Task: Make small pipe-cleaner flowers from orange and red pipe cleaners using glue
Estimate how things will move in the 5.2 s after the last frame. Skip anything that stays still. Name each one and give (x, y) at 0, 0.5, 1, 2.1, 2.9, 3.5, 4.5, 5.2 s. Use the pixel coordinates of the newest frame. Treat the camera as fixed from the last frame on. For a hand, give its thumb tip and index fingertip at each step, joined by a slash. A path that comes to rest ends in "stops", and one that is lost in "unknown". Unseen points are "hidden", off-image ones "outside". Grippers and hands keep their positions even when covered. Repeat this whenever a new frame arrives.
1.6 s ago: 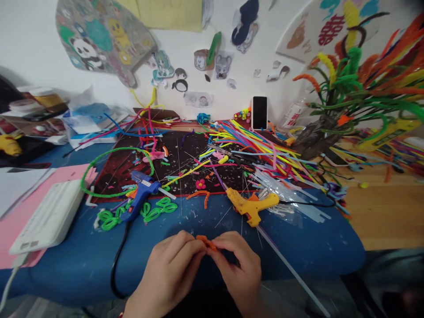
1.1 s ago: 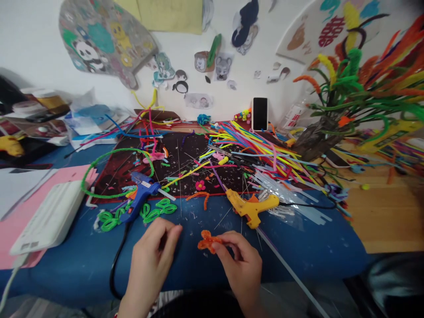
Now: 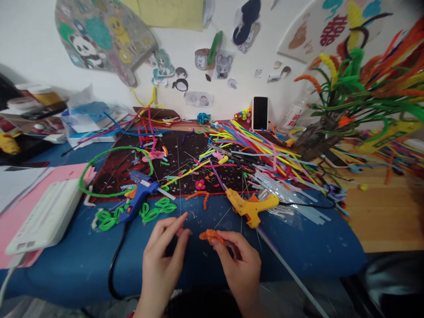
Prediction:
orange pipe-cleaner flower: (211, 236) (219, 263) (219, 272) (218, 259) (213, 240) (206, 238) (205, 238) (208, 244)
left hand: (183, 231)/(188, 215) (197, 255)/(206, 249) (204, 278)/(215, 277) (189, 242)/(197, 231) (211, 245)/(214, 245) (209, 240)/(210, 238) (201, 238)/(207, 234) (206, 246)/(213, 246)
right hand: (215, 239)/(215, 236) (233, 265)/(228, 270) (233, 279)/(225, 280) (223, 252)/(225, 251) (220, 239)/(216, 241) (220, 245)/(209, 242) (216, 248)/(218, 227) (221, 247)/(211, 245)

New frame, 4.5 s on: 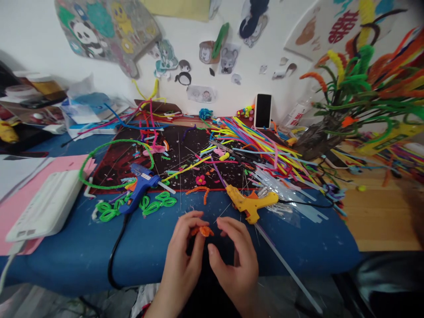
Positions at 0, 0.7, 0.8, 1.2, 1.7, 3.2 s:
orange pipe-cleaner flower: (205, 231) (207, 237) (208, 237) (212, 234) (209, 241) (211, 235)
left hand: (201, 231)/(207, 227) (206, 239)/(213, 239) (206, 241)/(213, 241) (209, 234)/(214, 232) (207, 241)/(217, 238) (205, 237)/(207, 223)
right hand: (216, 242)/(218, 221) (220, 240)/(211, 238) (220, 245)/(211, 239) (221, 238)/(220, 231) (224, 242)/(211, 241) (220, 240)/(215, 235)

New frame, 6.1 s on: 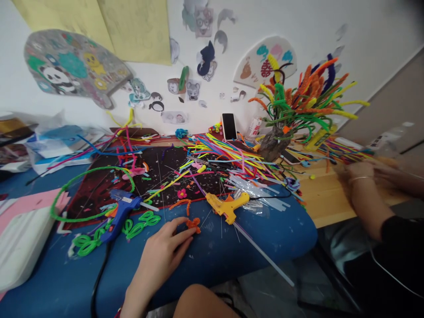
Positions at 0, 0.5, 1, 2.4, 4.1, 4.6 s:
orange pipe-cleaner flower: (193, 225) (195, 227) hidden (159, 208) (179, 234) (179, 234)
left hand: (190, 237)/(198, 229) (187, 235)/(193, 230) (177, 235)/(177, 228) (160, 226)/(154, 214) unknown

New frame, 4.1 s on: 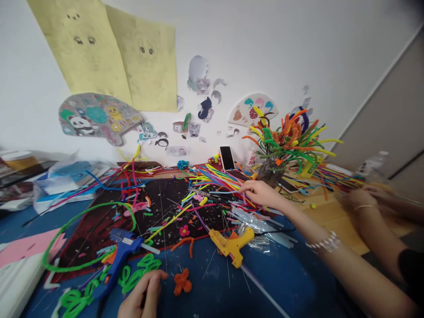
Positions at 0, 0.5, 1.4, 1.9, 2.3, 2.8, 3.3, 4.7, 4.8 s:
yellow pipe cleaner: hidden hidden (226, 195) (241, 282) outside outside outside hidden hidden
yellow pipe cleaner with coiled tip: (168, 223) (168, 223) (168, 223) (168, 223) (168, 223) (168, 223) (168, 223) (184, 201) (185, 199)
right hand: (247, 192)/(239, 196) (217, 175)/(218, 171) (200, 218)/(196, 220) (238, 287)/(230, 291) outside outside outside (199, 201)/(198, 194) (199, 202)/(198, 196)

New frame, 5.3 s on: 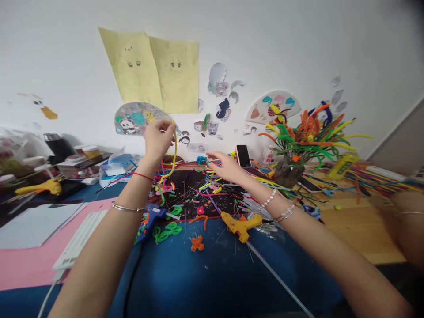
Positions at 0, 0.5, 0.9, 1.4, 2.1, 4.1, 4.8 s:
yellow pipe cleaner with coiled tip: (174, 159) (203, 144) (209, 236) (194, 272) hidden (207, 272) (207, 282)
left hand: (176, 126)/(176, 129) (190, 135)/(189, 136) (213, 240)/(211, 241) (190, 272)/(191, 272) (192, 283)/(200, 275) (205, 268)/(206, 276) (207, 280)/(205, 290)
right hand: (211, 164)/(206, 154) (207, 154)/(204, 130) (221, 253)/(208, 244) (197, 275)/(195, 281) (203, 278)/(200, 288) (215, 281)/(208, 275) (215, 285)/(209, 287)

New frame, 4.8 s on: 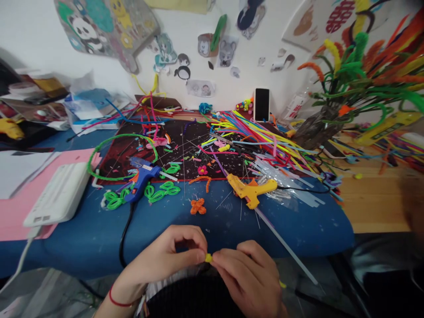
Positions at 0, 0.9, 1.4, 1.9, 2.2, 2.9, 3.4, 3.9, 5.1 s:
yellow pipe cleaner with coiled tip: (209, 258) (204, 219) (196, 202) (192, 204) (200, 222) (211, 246) (226, 190) (200, 99) (242, 56)
left hand: (208, 255)/(206, 265) (191, 217)/(192, 222) (187, 209)/(196, 204) (181, 205)/(187, 203) (194, 218)/(196, 227) (206, 241)/(204, 257) (199, 205)/(197, 220) (190, 132)/(191, 144) (222, 87)/(219, 103)
right hand: (219, 262)/(212, 265) (213, 222)/(206, 224) (206, 200)/(197, 204) (203, 209)/(195, 207) (207, 225)/(201, 222) (228, 256)/(215, 249) (241, 160)/(234, 163) (243, 148)/(244, 145) (232, 140)/(234, 152)

